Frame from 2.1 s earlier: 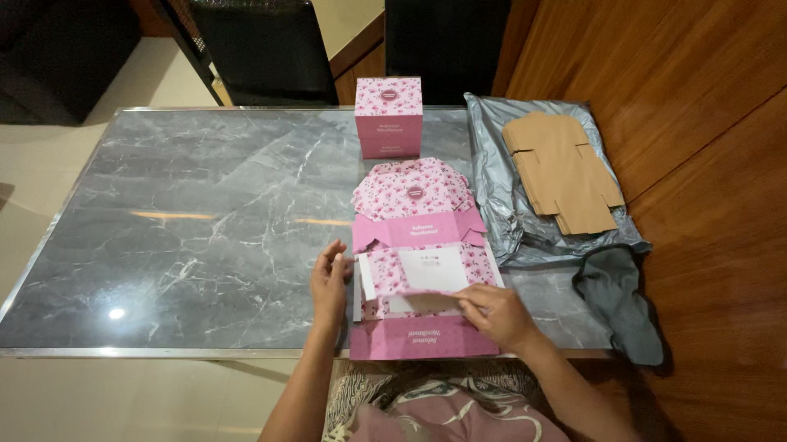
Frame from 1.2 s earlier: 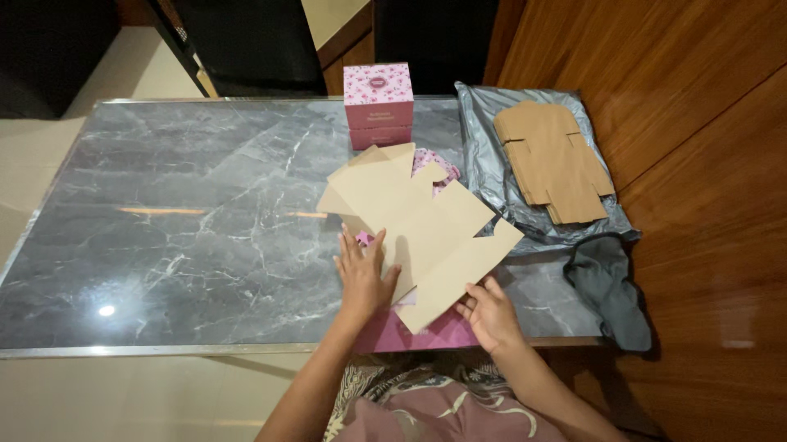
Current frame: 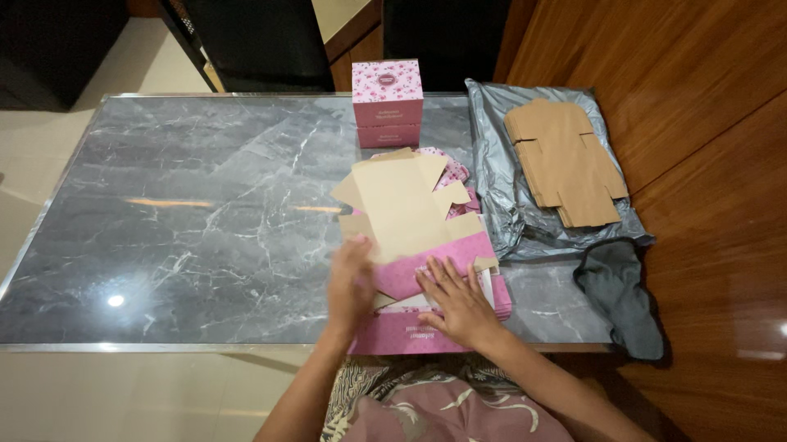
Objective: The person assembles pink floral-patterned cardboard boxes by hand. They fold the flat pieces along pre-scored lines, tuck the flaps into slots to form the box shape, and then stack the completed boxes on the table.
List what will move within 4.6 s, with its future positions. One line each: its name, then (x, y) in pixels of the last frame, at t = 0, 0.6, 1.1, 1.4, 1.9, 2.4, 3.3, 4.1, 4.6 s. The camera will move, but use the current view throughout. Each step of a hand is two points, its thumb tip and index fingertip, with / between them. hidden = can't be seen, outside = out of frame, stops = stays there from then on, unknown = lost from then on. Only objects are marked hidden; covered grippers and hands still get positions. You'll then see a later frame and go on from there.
pink floral cardboard box: (412, 225) (410, 223) (412, 235) (408, 246) (410, 241) (410, 266) (407, 266) (423, 247) (418, 257)
left hand: (367, 264)/(366, 244) (399, 307)/(381, 259) (386, 310)/(375, 296) (394, 327)/(390, 317) (360, 293)/(341, 238) (360, 269)/(348, 240) (367, 273)/(348, 243) (369, 282)/(343, 242) (373, 313)/(355, 247)
right hand: (420, 318)/(421, 271) (451, 298)/(465, 248) (494, 297)/(496, 233) (479, 271)/(504, 209) (476, 260)/(476, 252) (464, 255)/(463, 247) (401, 334)/(393, 281) (492, 275)/(491, 264) (495, 285)/(493, 281)

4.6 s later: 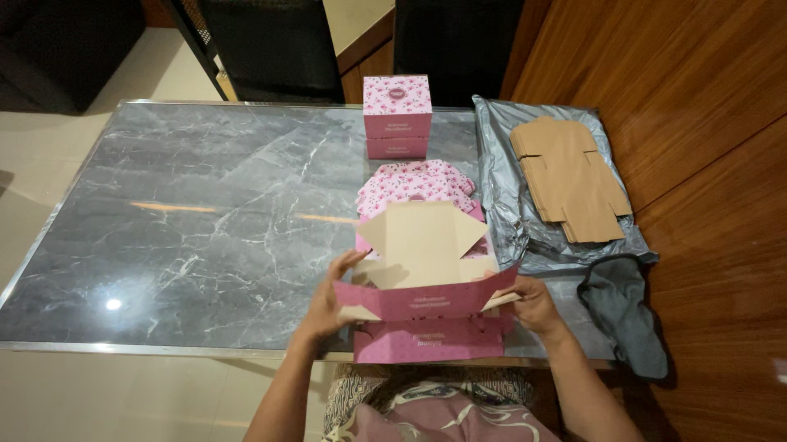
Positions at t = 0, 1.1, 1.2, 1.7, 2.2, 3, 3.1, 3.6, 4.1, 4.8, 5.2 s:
pink floral cardboard box: (424, 268) (439, 236) (435, 238) (428, 236) (445, 229) (422, 248) stops
left hand: (379, 323)/(362, 257) (400, 266)/(391, 263) (396, 270)/(386, 263) (394, 275)/(387, 261) (390, 261)/(394, 258) (355, 271)/(356, 260) (355, 277)/(357, 267) (393, 297)/(404, 279) (412, 310)/(421, 281) (397, 278)/(379, 231) (407, 258)/(397, 251)
right hand: (500, 298)/(498, 294) (417, 315)/(413, 273) (410, 329)/(408, 282) (487, 287)/(506, 252) (508, 245)/(522, 213) (503, 257)/(507, 233) (507, 259)/(504, 242) (512, 256)/(484, 250) (456, 301)/(445, 277) (500, 277)/(532, 243) (437, 350)/(434, 330)

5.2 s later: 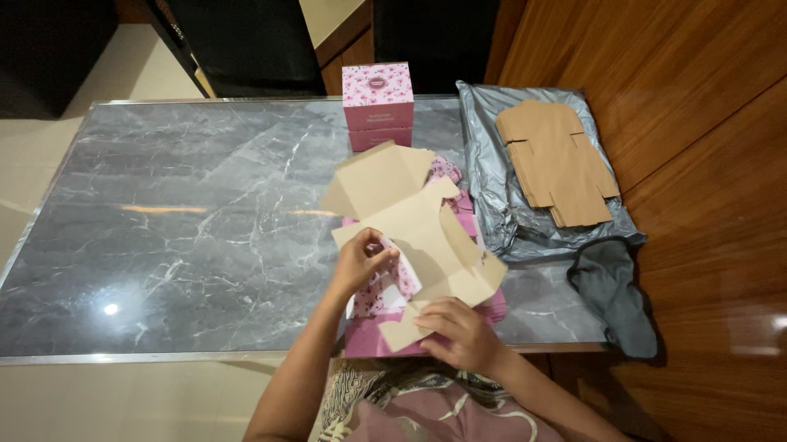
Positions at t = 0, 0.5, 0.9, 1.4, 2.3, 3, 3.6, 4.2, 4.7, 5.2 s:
pink floral cardboard box: (412, 243) (403, 221) (406, 223) (403, 223) (392, 223) (386, 247) (385, 239) (388, 231) (414, 202) (421, 210)
left hand: (395, 251)/(385, 244) (399, 235)/(391, 237) (404, 239)/(400, 248) (409, 248)/(407, 251) (386, 251)/(387, 245) (391, 222)/(414, 235) (394, 233)/(406, 245) (426, 238)/(434, 245) (414, 244)/(412, 244) (405, 244)/(405, 237)
right hand: (427, 341)/(423, 322) (461, 281)/(460, 272) (449, 261)/(460, 254) (440, 260)/(448, 252) (477, 225)/(492, 199) (461, 241)/(454, 235) (446, 263)/(443, 257) (445, 265)/(444, 242) (455, 257)/(452, 240) (473, 240)/(471, 226)

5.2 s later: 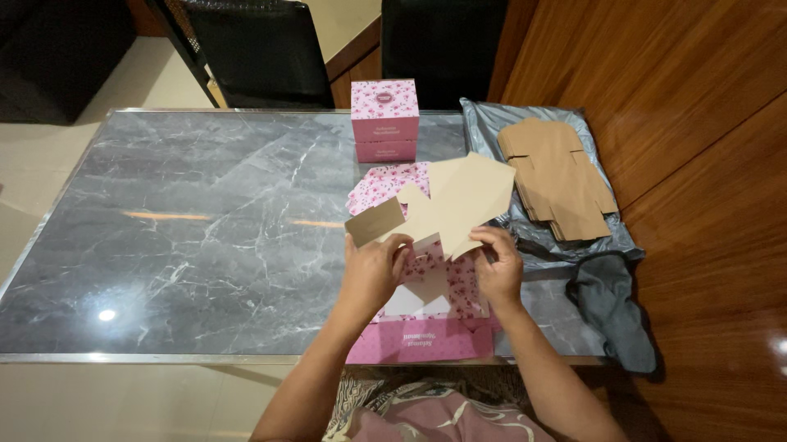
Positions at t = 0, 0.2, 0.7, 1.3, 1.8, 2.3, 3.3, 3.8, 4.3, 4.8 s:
pink floral cardboard box: (424, 219) (419, 218) (422, 221) (419, 222) (413, 220) (465, 220) (451, 234) (445, 250) (447, 244) (450, 238)
left hand: (408, 251)/(408, 245) (414, 253)/(410, 248) (425, 262)/(419, 252) (424, 273)/(423, 257) (425, 269)/(417, 260) (417, 243)/(422, 224) (378, 235)/(395, 224) (396, 262)/(415, 255) (411, 253)/(417, 258) (437, 255)/(433, 243)
right hand: (475, 250)/(473, 235) (463, 254)/(458, 238) (453, 250)/(457, 241) (448, 263)/(444, 253) (439, 269)/(438, 259) (429, 288)/(440, 251) (427, 297)/(477, 253) (507, 252)/(475, 238) (472, 257)/(470, 244) (469, 260)/(468, 242)

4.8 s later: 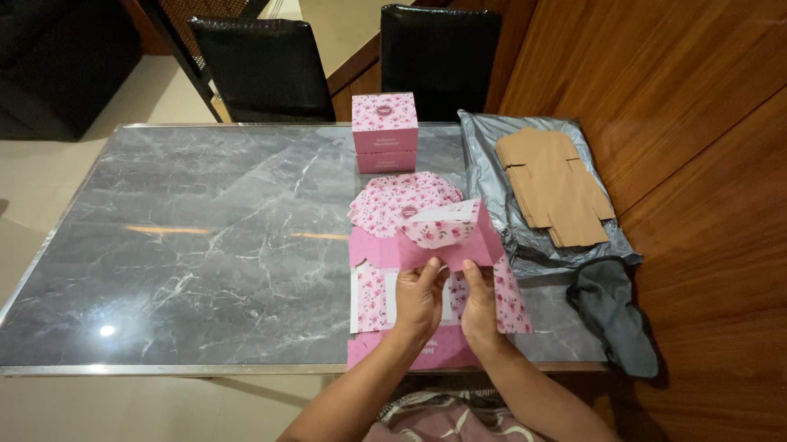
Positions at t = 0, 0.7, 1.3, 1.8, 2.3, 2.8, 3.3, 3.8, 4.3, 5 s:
pink floral cardboard box: (449, 243) (456, 238) (453, 239) (488, 221) (427, 269) (428, 267) (428, 270) (423, 268) (421, 265) (415, 269)
left hand: (437, 259)/(432, 247) (447, 261)/(444, 246) (426, 260)/(453, 246) (427, 312)/(436, 311) (397, 315)/(378, 238) (381, 268)/(366, 244) (386, 266)/(382, 247) (381, 263)/(388, 278) (382, 263)/(383, 281) (394, 295)/(375, 249)
right hand: (468, 264)/(467, 247) (474, 263)/(475, 242) (469, 260)/(470, 237) (469, 259)/(469, 237) (478, 296)/(461, 294) (511, 268)/(515, 242) (457, 287)/(484, 247) (451, 281)/(469, 246) (449, 279)/(471, 245) (446, 300)/(462, 264)

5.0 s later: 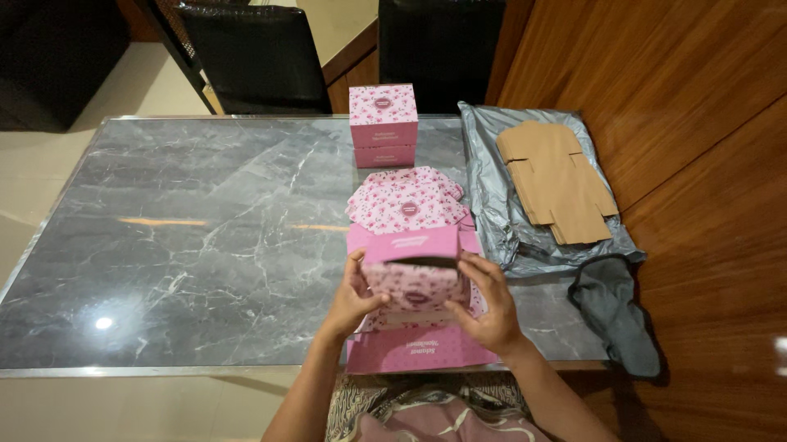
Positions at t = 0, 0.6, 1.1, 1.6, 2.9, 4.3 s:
pink floral cardboard box: (413, 270) (410, 272) (419, 254) (416, 253) (418, 253) (411, 256)
left hand: (392, 297)/(372, 248) (389, 304)/(364, 242) (390, 280)/(371, 225) (384, 260)/(372, 224) (394, 260)/(376, 227) (372, 236)/(377, 219)
right hand: (446, 302)/(462, 266) (445, 314)/(464, 293) (455, 272)/(463, 241) (451, 266)/(456, 244) (456, 258)/(457, 237) (446, 269)/(456, 230)

